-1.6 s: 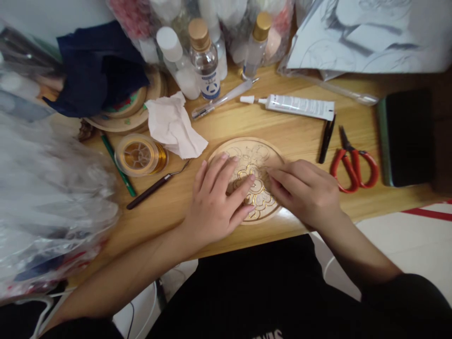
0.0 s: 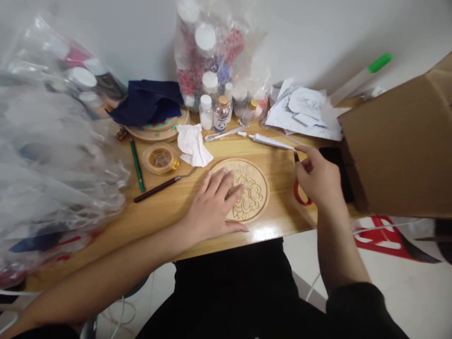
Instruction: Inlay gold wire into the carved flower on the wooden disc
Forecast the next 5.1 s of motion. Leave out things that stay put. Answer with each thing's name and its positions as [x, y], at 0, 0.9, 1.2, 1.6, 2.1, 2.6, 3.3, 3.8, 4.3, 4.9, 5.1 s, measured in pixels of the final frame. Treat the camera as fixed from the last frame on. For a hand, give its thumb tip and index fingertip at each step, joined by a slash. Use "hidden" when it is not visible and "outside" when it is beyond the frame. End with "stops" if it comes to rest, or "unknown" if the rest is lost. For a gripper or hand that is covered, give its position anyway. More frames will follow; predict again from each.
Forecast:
black tweezers: [297, 160] [302, 179] [270, 190] [269, 193] [266, 191] [264, 192] [266, 187] [265, 187] [266, 174] [262, 170] [261, 170]
right hand: [298, 166]/[293, 152] [278, 172]/[276, 170] [264, 182]/[253, 179] [252, 189]/[249, 184] [249, 190]/[249, 184] [248, 188]/[248, 184] [248, 189]/[245, 180] [248, 188]/[244, 180] [256, 179]/[247, 178] [252, 181]/[246, 177] [252, 179]/[245, 175]

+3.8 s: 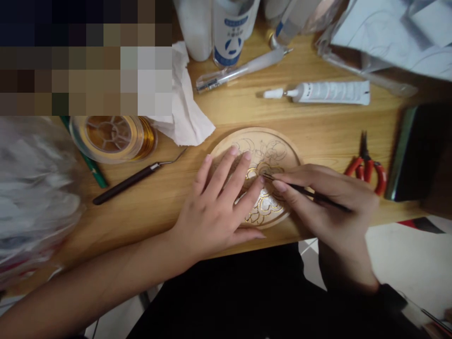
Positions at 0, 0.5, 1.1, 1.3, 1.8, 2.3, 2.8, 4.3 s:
black tweezers: [308, 193] [321, 176] [313, 166] [311, 164] [312, 164] [313, 167] [315, 164] [318, 169]
right hand: [274, 189]/[270, 180] [297, 183]/[279, 181] [288, 188]/[276, 178] [288, 182]/[275, 172] [286, 178]/[278, 172] [285, 177]/[276, 172] [284, 180]/[278, 172] [290, 180]/[285, 177]

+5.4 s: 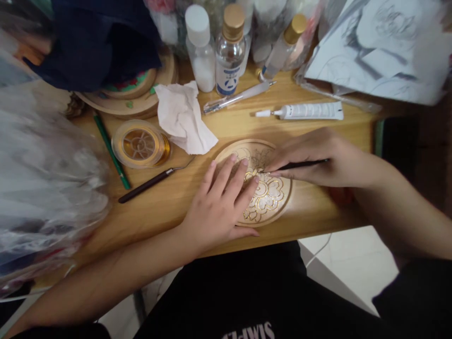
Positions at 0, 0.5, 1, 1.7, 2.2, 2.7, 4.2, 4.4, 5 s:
black tweezers: [295, 166] [291, 161] [284, 202] [271, 201] [275, 200] [280, 198] [297, 189] [298, 180] [296, 179]
left hand: [255, 234]/[257, 179] [257, 232]/[256, 178] [257, 228]/[255, 177] [257, 226]/[256, 177] [257, 228]/[255, 177] [258, 229]/[255, 179] [259, 228]/[256, 179] [259, 228]/[256, 179] [263, 228]/[257, 178]
right hand: [277, 178]/[271, 178] [271, 177]/[267, 178] [266, 189]/[268, 176] [260, 188]/[253, 167] [261, 189]/[251, 167] [263, 187]/[258, 171] [277, 188]/[271, 181] [274, 184]/[267, 180] [271, 181]/[267, 177]

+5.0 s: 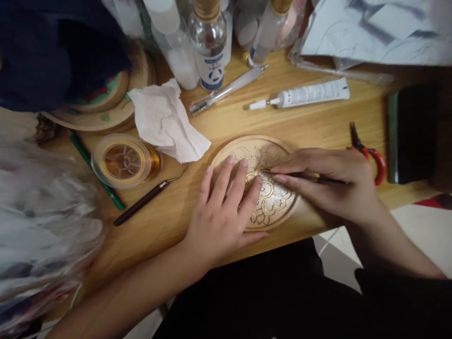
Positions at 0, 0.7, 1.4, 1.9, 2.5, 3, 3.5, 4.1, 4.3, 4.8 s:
black tweezers: [306, 177] [309, 183] [308, 184] [310, 179] [370, 187] [358, 209] [335, 215] [310, 208] [307, 207] [302, 207]
wooden disc with flower pattern: [254, 183] [254, 183] [254, 183] [254, 183] [254, 183] [272, 199] [268, 198] [265, 194] stops
left hand: [273, 231]/[261, 178] [271, 228]/[260, 179] [271, 228]/[261, 178] [270, 232]/[260, 179] [265, 231]/[270, 184] [290, 257]/[268, 199] [292, 257]/[270, 188] [289, 247]/[269, 191] stops
right hand: [276, 182]/[272, 179] [276, 184]/[273, 179] [278, 180]/[274, 179] [282, 183]/[276, 182] [325, 173]/[340, 170] [327, 191]/[336, 189] [306, 199]/[318, 195] [284, 198]/[285, 194] [282, 196]/[284, 192] [277, 195]/[276, 192]

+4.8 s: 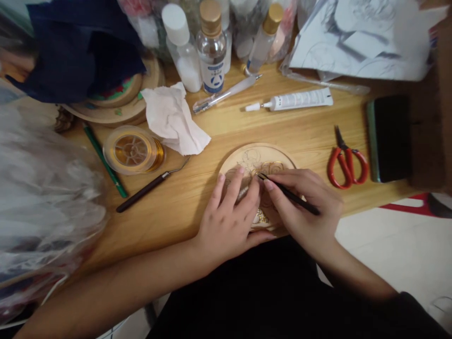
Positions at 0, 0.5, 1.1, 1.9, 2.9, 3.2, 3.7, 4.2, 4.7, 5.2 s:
black tweezers: [290, 194] [285, 195] [287, 192] [286, 192] [293, 170] [293, 169] [292, 170] [293, 171] [298, 171] [298, 170]
left hand: [280, 235]/[263, 185] [280, 232]/[263, 185] [279, 231]/[263, 185] [278, 230]/[263, 185] [279, 230]/[261, 184] [278, 227]/[261, 184] stops

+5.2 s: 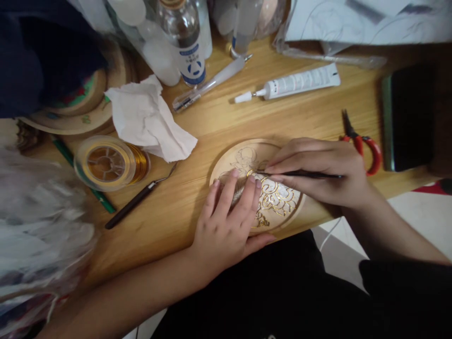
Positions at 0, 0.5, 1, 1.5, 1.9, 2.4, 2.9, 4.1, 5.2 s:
black tweezers: [299, 173] [299, 181] [296, 191] [289, 200] [293, 199] [290, 201] [285, 204] [290, 207] [349, 206]
left hand: [278, 232]/[258, 183] [279, 235]/[258, 186] [280, 235]/[257, 186] [280, 235]/[259, 184] [281, 236]/[259, 184] [279, 232]/[260, 184] [277, 232]/[262, 184] [278, 233]/[261, 185] [272, 238]/[271, 191]
right hand: [274, 184]/[269, 182] [272, 185]/[266, 182] [269, 186]/[264, 184] [267, 191]/[263, 187] [268, 189]/[266, 186] [270, 187]/[265, 187] [268, 190]/[262, 187] [269, 195]/[264, 189] [324, 187]/[329, 184]

